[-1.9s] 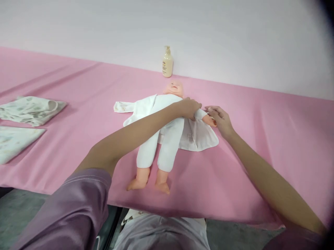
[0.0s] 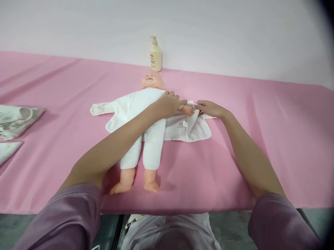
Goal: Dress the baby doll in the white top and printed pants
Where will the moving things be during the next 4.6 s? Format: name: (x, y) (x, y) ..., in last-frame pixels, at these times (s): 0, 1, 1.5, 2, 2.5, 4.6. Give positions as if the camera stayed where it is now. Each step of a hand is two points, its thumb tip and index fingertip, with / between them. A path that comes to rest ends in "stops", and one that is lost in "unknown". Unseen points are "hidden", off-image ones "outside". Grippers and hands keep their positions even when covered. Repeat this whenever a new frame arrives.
baby doll: (146, 108) (147, 111) (147, 109) (151, 118) (147, 112) (179, 108)
white baby top: (182, 126) (183, 125) (183, 126) (179, 124) (175, 124) (178, 111)
left hand: (182, 109)/(181, 105) (178, 107)/(179, 101) (180, 106)/(178, 104) (176, 100)/(180, 96) (162, 89)/(165, 95) (129, 99)/(125, 102)
right hand: (194, 108)/(198, 111) (193, 112)/(199, 112) (189, 108)/(198, 110) (181, 106)/(186, 109) (165, 101)/(168, 106) (219, 106)/(222, 109)

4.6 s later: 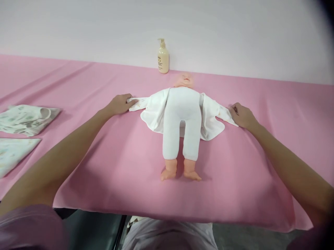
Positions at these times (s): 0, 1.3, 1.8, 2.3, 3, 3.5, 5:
white baby top: (184, 113) (188, 125) (191, 134) (188, 126) (187, 125) (186, 124) (184, 117)
right hand: (227, 108)/(230, 112) (201, 140)/(200, 138) (206, 138)/(204, 136) (222, 125)/(229, 129) (226, 128)/(231, 133) (222, 127)/(229, 122) (198, 93)/(196, 101)

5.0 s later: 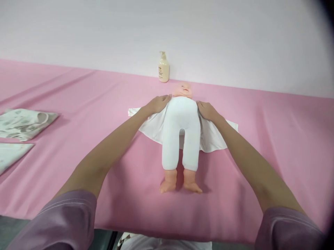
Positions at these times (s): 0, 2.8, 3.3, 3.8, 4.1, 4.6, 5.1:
white baby top: (183, 125) (186, 141) stops
printed baby pants: (10, 154) hidden hidden outside outside outside outside

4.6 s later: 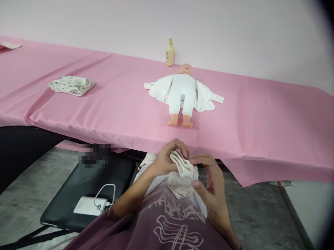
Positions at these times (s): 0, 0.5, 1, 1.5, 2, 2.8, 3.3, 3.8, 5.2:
printed baby pants: (183, 175) (179, 179) (178, 174) (186, 165) (170, 153) (182, 147) (178, 151) (181, 157) (180, 176)
left hand: (191, 172)/(183, 157) (180, 173)/(160, 155) (180, 169)/(174, 159) (168, 145)/(168, 149) (171, 130)/(177, 133) (180, 138)/(182, 123) (188, 143)/(182, 141) (185, 156)/(176, 148) (181, 162)/(181, 160)
right hand: (192, 176)/(192, 162) (184, 177)/(172, 167) (184, 161)/(182, 158) (216, 149)/(212, 142) (188, 142)/(186, 134) (193, 143)/(201, 144) (183, 156)/(184, 145) (183, 159)/(190, 155) (194, 204)/(191, 184)

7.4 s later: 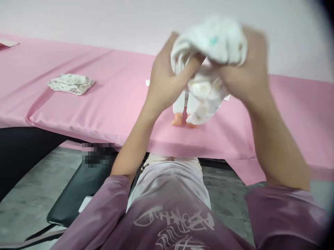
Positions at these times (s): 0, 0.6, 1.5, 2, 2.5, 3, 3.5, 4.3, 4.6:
printed baby pants: (209, 62) (184, 130) (184, 125) (185, 128) (188, 118) (190, 118) (191, 117) stops
right hand: (204, 60)/(205, 63) (182, 123)/(184, 120) (181, 119)/(178, 114) (180, 124)/(182, 110) (185, 115)/(182, 102) (194, 102)/(188, 100) (193, 106)/(190, 103) (195, 99)/(192, 98) (193, 102)/(188, 101)

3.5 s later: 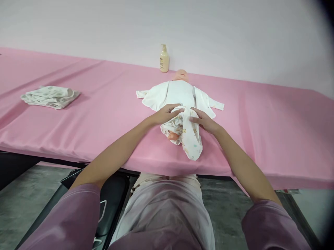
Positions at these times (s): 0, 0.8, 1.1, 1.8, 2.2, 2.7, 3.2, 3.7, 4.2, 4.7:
left hand: (186, 111)/(179, 116) (181, 114)/(179, 116) (182, 117)/(184, 113) (184, 118)/(180, 116) (182, 123)/(183, 118) (181, 128)/(184, 120) (184, 124)/(187, 118) (188, 119)/(188, 118) (187, 121)/(187, 118) (185, 123)/(189, 115)
right hand: (186, 120)/(184, 115) (188, 112)/(185, 109) (187, 115)/(182, 113) (187, 132)/(180, 125) (186, 125)/(180, 118) (188, 113)/(181, 117) (188, 123)/(185, 125) (186, 129)/(184, 128) stops

